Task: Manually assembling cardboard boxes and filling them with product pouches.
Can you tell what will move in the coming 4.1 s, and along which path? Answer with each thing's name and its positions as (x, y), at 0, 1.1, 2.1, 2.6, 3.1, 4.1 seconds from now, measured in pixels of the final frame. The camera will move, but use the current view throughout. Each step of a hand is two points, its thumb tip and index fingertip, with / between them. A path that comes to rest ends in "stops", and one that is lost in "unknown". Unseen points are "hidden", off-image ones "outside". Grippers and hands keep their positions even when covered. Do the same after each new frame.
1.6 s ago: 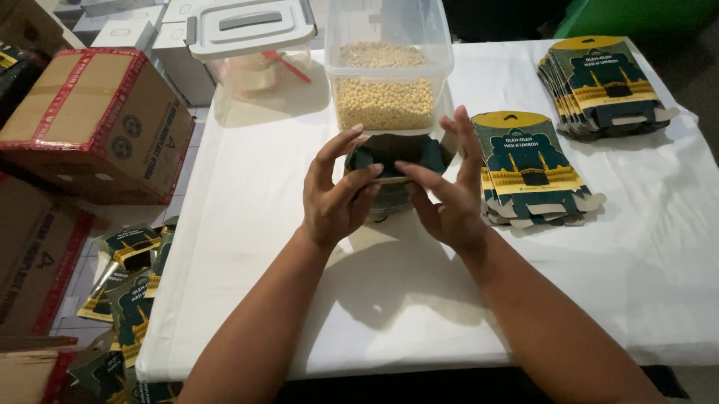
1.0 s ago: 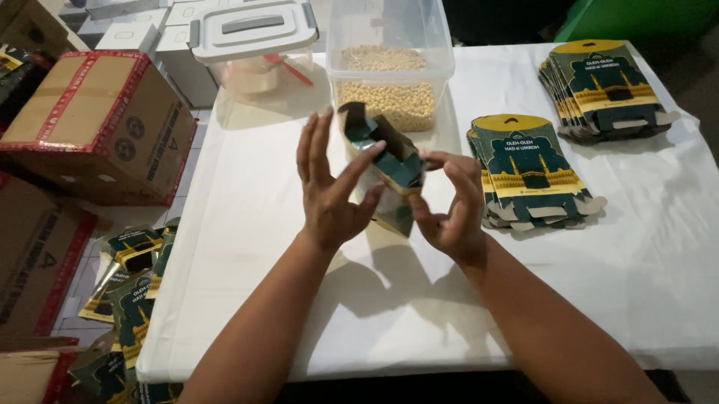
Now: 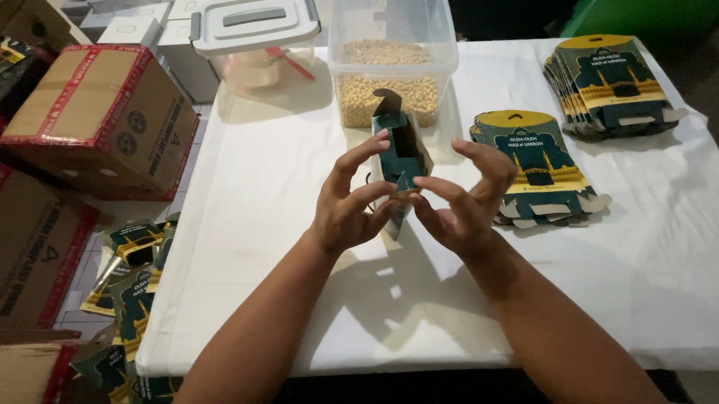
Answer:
green and yellow cardboard gift box: (398, 163) (423, 152) (402, 163) (402, 160) (387, 151) (401, 156)
left hand: (403, 201)/(398, 190) (414, 198)/(421, 177) (403, 200)/(401, 191) (408, 202)/(396, 188) (388, 174)/(361, 152) (391, 181)/(395, 164)
right hand: (412, 193)/(416, 178) (438, 166)/(428, 160) (410, 200)/(423, 184) (415, 196)/(408, 185) (397, 209)/(381, 176) (396, 177)/(405, 162)

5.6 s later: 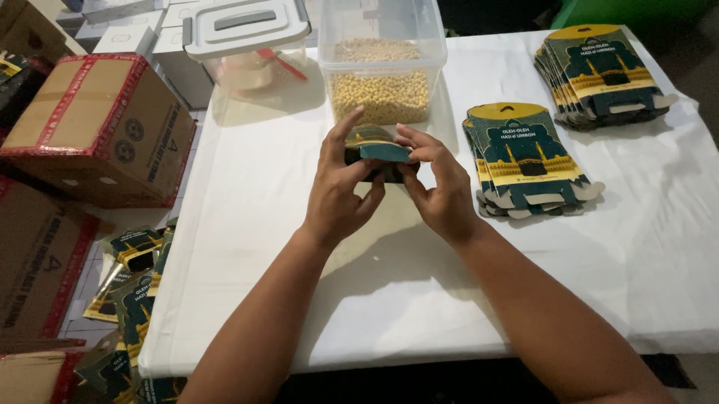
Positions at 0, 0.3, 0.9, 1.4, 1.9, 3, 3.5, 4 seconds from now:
green and yellow cardboard gift box: (379, 153) (377, 153) (385, 150) (379, 155) (397, 162) (384, 155) (388, 163) (388, 159)
left hand: (381, 172)/(383, 166) (390, 175)/(386, 164) (371, 161)/(356, 134) (400, 209)/(363, 137) (408, 201)/(395, 174) (371, 180)/(329, 109) (383, 188)/(371, 136) (387, 172)/(364, 138)
right hand: (397, 165)/(408, 162) (392, 169)/(395, 153) (408, 160)/(418, 130) (405, 222)/(395, 163) (407, 187)/(428, 127) (400, 172)/(429, 120) (394, 190)/(407, 129) (397, 178)/(426, 127)

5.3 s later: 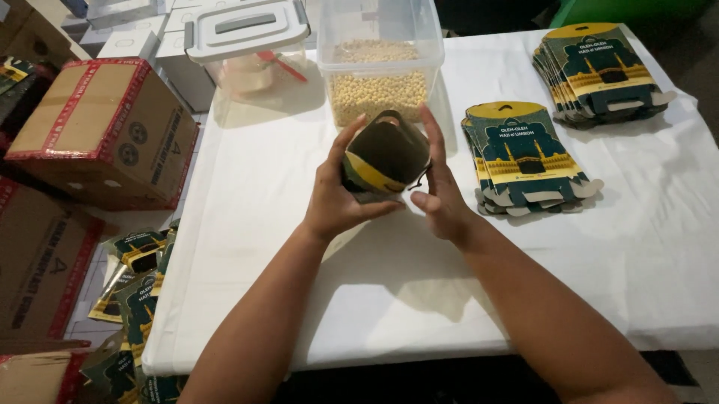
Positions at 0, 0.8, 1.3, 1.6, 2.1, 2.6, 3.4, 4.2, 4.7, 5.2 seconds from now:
green and yellow cardboard gift box: (385, 157) (377, 160) (371, 154) (374, 162) (372, 161) (374, 163) (377, 168) (378, 136) (225, 177) (141, 278)
left hand: (406, 208)/(361, 116) (379, 182)/(371, 119) (385, 199)/(347, 114) (345, 151)/(356, 132) (339, 154)/(350, 127) (345, 156)/(347, 143) (361, 154)/(349, 166) (369, 157)/(333, 114) (207, 209)/(197, 190) (96, 282)/(82, 258)
right hand: (404, 198)/(422, 110) (406, 168)/(403, 156) (408, 161)/(410, 147) (403, 159)/(408, 130) (394, 167)/(413, 137) (394, 167)/(421, 128) (410, 168)/(412, 140) (396, 154)/(393, 144) (403, 163)/(398, 163) (381, 187)/(375, 180)

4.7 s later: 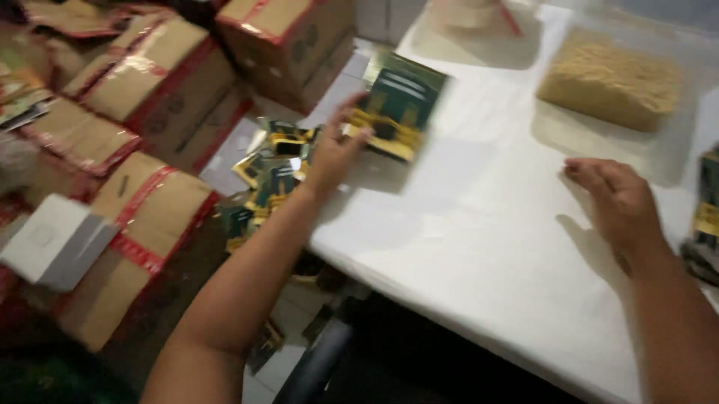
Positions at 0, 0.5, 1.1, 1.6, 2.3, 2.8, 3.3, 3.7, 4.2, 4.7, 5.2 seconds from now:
green and yellow cardboard gift box: (397, 107) (286, 166) hidden hidden hidden hidden hidden hidden hidden hidden hidden
green and yellow cardboard gift box: outside outside outside outside outside (540, 144) (578, 133) (578, 141) (590, 141) (584, 146) (580, 145)
left hand: (369, 130)/(368, 108) (257, 152)/(252, 128) (502, 125)/(513, 102) (559, 189)/(572, 173) (558, 167)/(565, 150) (522, 132)/(530, 121) (558, 193)/(556, 101) (597, 241)/(596, 89) (601, 178)/(581, 84) (590, 155)/(601, 139) (586, 142)/(602, 138)
right hand: (581, 167)/(569, 166) (542, 181)/(536, 172) (570, 166)/(561, 157) outside outside (630, 150)/(669, 114) (611, 175)/(636, 130) (616, 188)/(614, 124) (647, 169)/outside (623, 167)/(633, 135) (648, 165)/(640, 145)

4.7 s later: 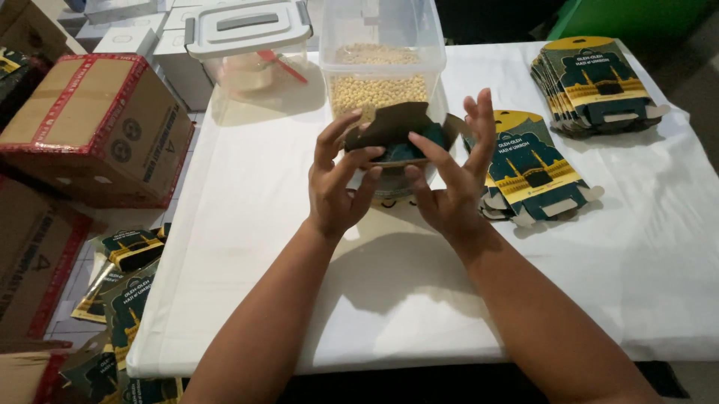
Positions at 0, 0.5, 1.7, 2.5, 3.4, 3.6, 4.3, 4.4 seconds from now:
green and yellow cardboard gift box: (393, 151) (391, 151) (400, 161) (392, 157) (417, 157) (408, 162) (389, 164) (388, 163)
left hand: (380, 166)/(383, 150) (374, 156)/(382, 150) (402, 192)/(385, 159) (393, 183)/(384, 174) (410, 190)/(397, 161) (391, 206)/(389, 175) (399, 198)/(405, 178) (395, 193)/(401, 182)
right hand: (412, 164)/(407, 137) (427, 157)/(416, 143) (411, 180)/(413, 167) (395, 185)/(402, 175) (435, 152)/(429, 147) (413, 187)/(403, 170) (416, 184)/(426, 178) (412, 183)/(412, 179)

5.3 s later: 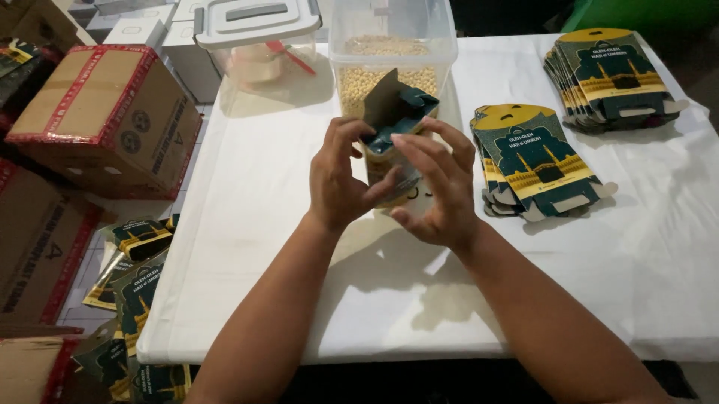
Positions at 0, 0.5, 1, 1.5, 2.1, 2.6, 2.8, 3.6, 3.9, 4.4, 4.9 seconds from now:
green and yellow cardboard gift box: (395, 140) (399, 145) (407, 150) (409, 148) (398, 146) (386, 150) (388, 149) (381, 143) (392, 134) (392, 137) (382, 145)
left hand: (400, 165)/(369, 132) (388, 161)/(378, 145) (397, 166)/(401, 146) (399, 163)/(383, 158) (373, 152)/(396, 148) (390, 162)/(394, 150) (395, 165)/(403, 152) (390, 155)/(385, 143) (375, 147)/(365, 126) (378, 151)/(376, 130) (395, 158)/(383, 152)
right hand: (389, 215)/(392, 144) (442, 155)/(438, 146) (399, 163)/(407, 154) (405, 155)/(418, 160) (425, 148)/(416, 115) (406, 162)/(402, 144) (407, 157)/(408, 147) (395, 164)/(400, 136) (416, 152)/(424, 124) (413, 161)/(419, 131) (398, 166)/(400, 146)

